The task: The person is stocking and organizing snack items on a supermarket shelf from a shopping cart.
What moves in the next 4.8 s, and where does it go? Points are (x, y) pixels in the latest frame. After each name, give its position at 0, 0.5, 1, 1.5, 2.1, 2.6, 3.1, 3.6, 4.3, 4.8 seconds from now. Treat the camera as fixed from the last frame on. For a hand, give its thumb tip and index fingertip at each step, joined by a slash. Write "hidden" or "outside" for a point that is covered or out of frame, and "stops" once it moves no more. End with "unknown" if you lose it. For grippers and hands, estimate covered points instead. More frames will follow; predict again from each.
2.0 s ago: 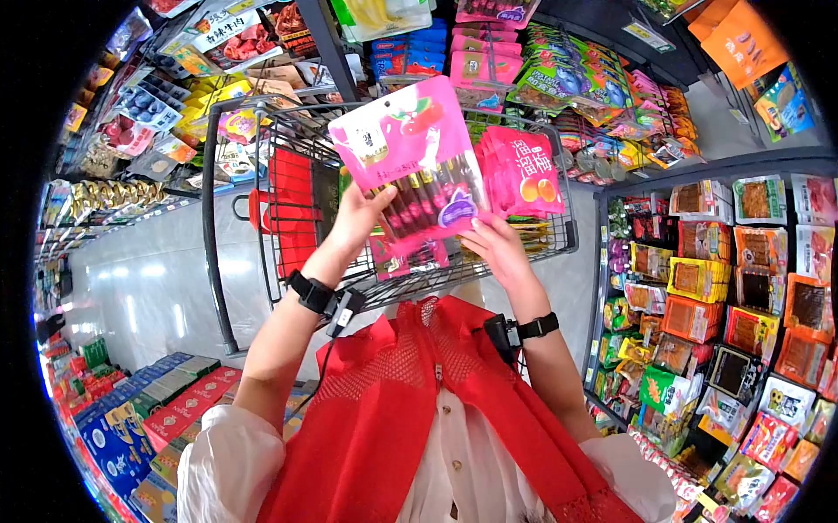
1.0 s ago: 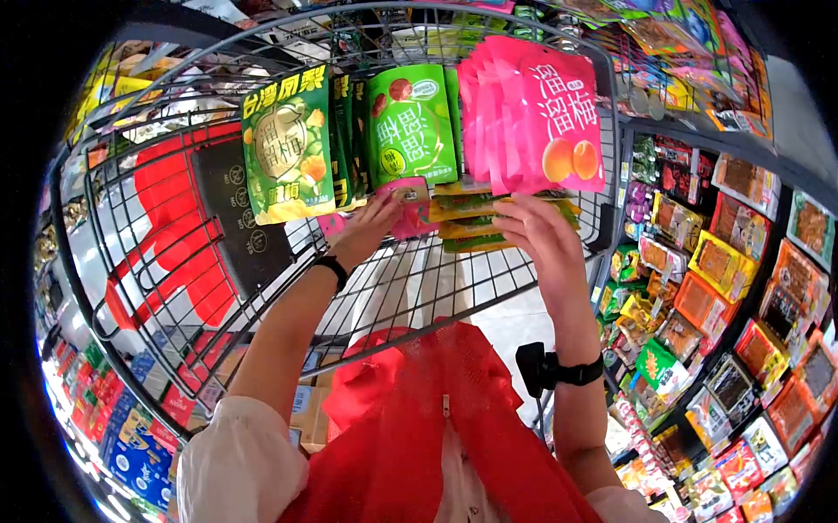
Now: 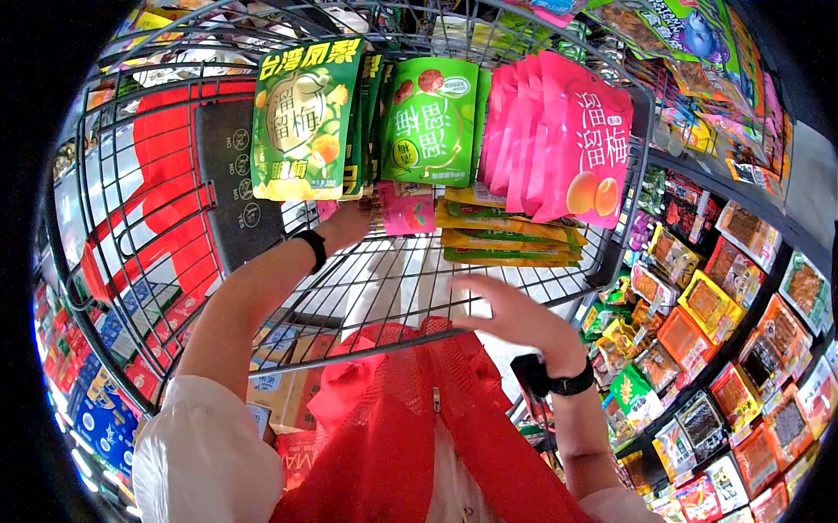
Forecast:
pink hawthorn roll packet: hidden hidden hidden hidden hidden hidden hidden hidden (659, 202) (541, 361)
left hand: (368, 220)/(379, 211) (388, 220)/(406, 209) (318, 237)/(315, 234) (485, 109)/(507, 83) unknown
right hand: (462, 317)/(458, 281) (479, 314)/(472, 293) (482, 312)/(477, 297) (546, 312)/(551, 286) (631, 318)/(632, 303) (639, 313)/(637, 301) (637, 325)/(634, 311) (623, 324)/(620, 308) (587, 366)/(588, 342) (595, 418)/(616, 395)

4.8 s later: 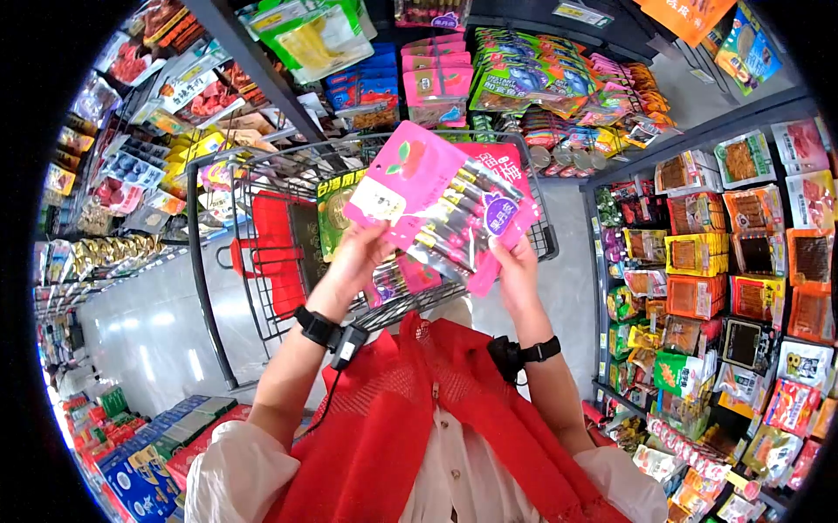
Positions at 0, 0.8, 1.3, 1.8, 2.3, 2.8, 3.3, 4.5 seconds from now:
pink hawthorn roll packet: (441, 205) (393, 284) (396, 278) stops
pink hawthorn roll packet: (432, 12) (432, 12) (432, 12) (432, 12) (432, 12) (432, 12) outside (508, 119)
left hand: (384, 220)/(390, 207) (364, 296)/(369, 287) (380, 291)/(378, 291) (386, 291)/(390, 282) (390, 289)/(389, 294) (405, 85)/(409, 69) outside (488, 115)/(487, 117)
right hand: (494, 236)/(497, 223) (424, 263)/(422, 260) (419, 272)/(424, 273) (396, 275)/(402, 274) (382, 264)/(390, 271) (502, 158)/(500, 145) (525, 62)/(522, 52) (531, 136)/(531, 126)

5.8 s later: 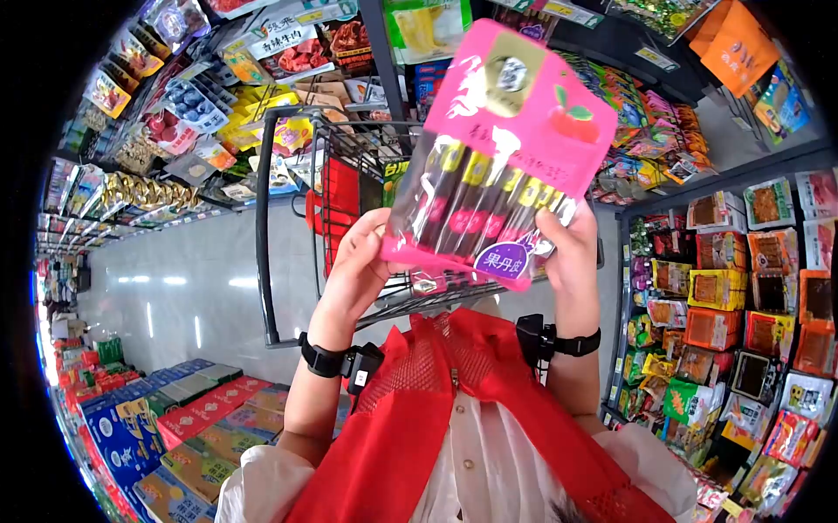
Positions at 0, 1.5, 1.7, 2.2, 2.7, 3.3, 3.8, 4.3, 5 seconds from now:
pink hawthorn roll packet: (498, 160) (441, 277) (440, 278) (445, 281) (445, 280) stops
pink hawthorn roll packet: (524, 18) (524, 18) (524, 18) (524, 18) (524, 18) (524, 18) (524, 18) (544, 8) (581, 24)
left hand: (363, 229)/(400, 202) (416, 272)/(411, 283) (421, 286)/(416, 283) (436, 273)/(421, 265) (439, 275)/(442, 256) (445, 264)/(447, 262) (481, 158)/(484, 158) (515, 9)/(501, 3) (550, 11)/(548, 11)
right hand: (539, 203)/(543, 172) (474, 250)/(472, 247) (466, 254)/(468, 256) (460, 244)/(462, 249) (465, 246)/(466, 249) (454, 258)/(453, 260) (529, 189)/(520, 187) (639, 164)/(631, 159) (630, 175)/(621, 175)

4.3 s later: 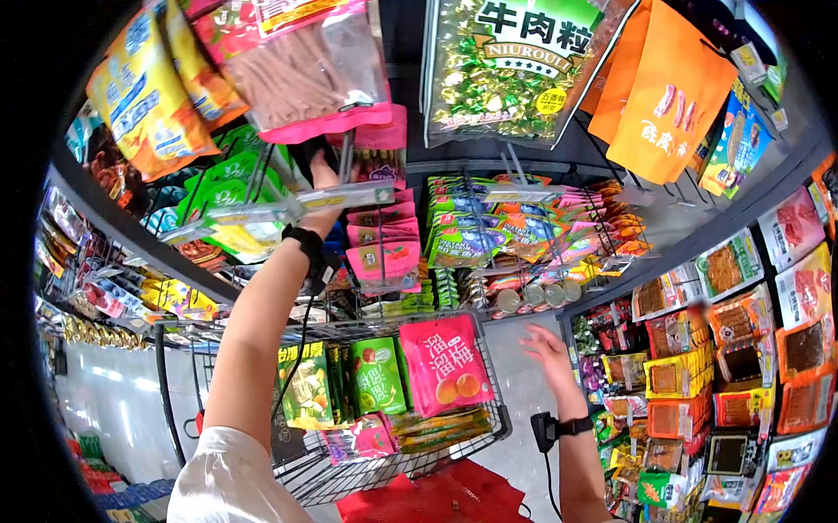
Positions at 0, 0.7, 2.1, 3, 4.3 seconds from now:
pink hawthorn roll packet: (373, 146) (409, 169) (320, 507) outside (233, 463)
left hand: (345, 156)/(334, 148) (371, 158)/(376, 153) (276, 493)/(281, 480) outside (263, 483)/(267, 474)
right hand: (535, 334)/(527, 325) (531, 337)/(522, 335) (395, 505)/(396, 496) outside/(353, 518) (345, 502)/(338, 481)

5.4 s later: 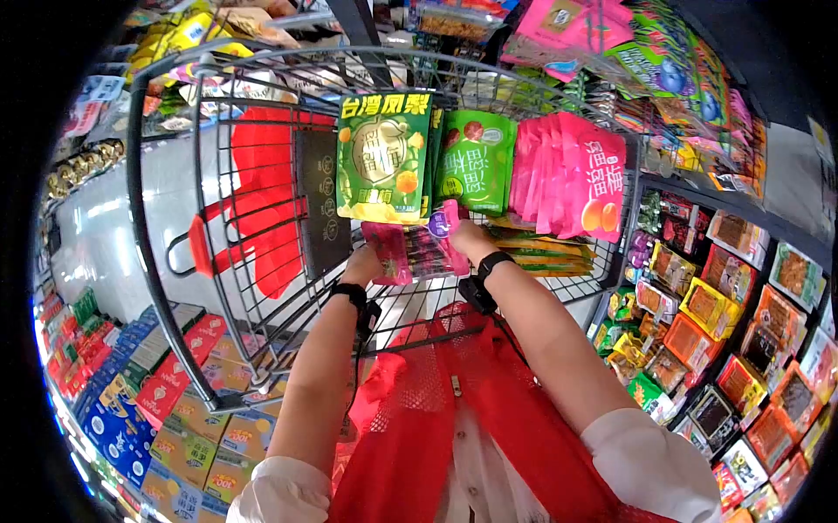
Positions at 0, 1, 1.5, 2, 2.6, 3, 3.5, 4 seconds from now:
left hand: (380, 260)/(377, 248) (394, 260)/(395, 255) (404, 272)/(410, 268) (389, 260)/(390, 253) (383, 273)/(385, 252) (357, 306)/(361, 276) (328, 338)/(338, 300) (349, 400)/(372, 338)
right hand: (451, 234)/(455, 231) (454, 227)/(457, 227) (433, 246)/(433, 246) (447, 241)/(445, 253) unknown

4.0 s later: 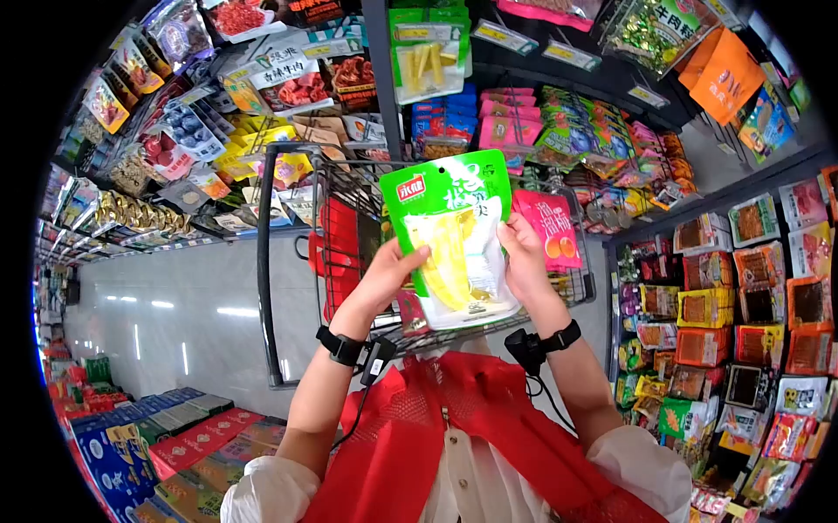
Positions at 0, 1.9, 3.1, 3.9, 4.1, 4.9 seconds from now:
green bamboo shoot packet: (453, 241) (436, 321) (438, 316) (444, 309) (443, 309) (442, 300)
left hand: (424, 244)/(432, 230) (411, 326)/(410, 327) (430, 304)/(435, 293) (442, 316)/(436, 292) (437, 324)/(437, 304) (448, 311)/(446, 307)
right hand: (499, 222)/(495, 214) (464, 303)/(469, 300) (460, 283)/(462, 288) (465, 276)/(465, 280) (468, 273)/(467, 277) (464, 287)/(464, 293)

